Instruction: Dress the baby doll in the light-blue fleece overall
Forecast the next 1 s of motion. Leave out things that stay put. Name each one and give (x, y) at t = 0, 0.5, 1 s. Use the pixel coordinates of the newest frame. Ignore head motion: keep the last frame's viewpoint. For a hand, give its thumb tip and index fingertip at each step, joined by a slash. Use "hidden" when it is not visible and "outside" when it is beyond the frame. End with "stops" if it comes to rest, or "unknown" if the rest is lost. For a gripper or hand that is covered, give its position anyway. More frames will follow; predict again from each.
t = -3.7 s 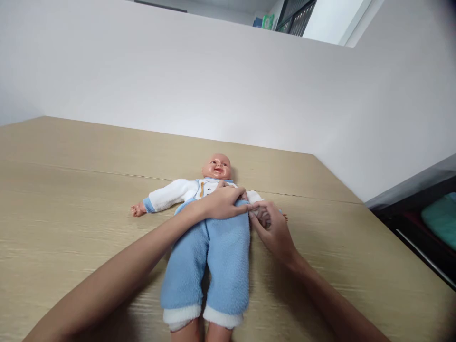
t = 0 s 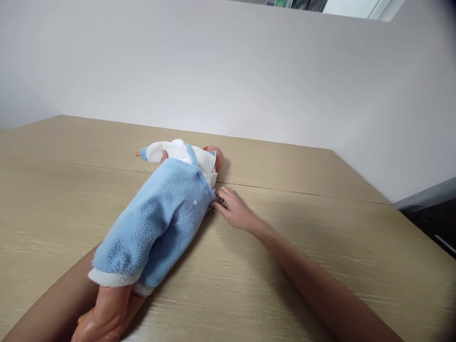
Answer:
baby doll in light-blue overall: (167, 211) (184, 216) (202, 221)
right hand: (211, 205)/(216, 208) (233, 213)/(235, 218) (261, 227)/(271, 233)

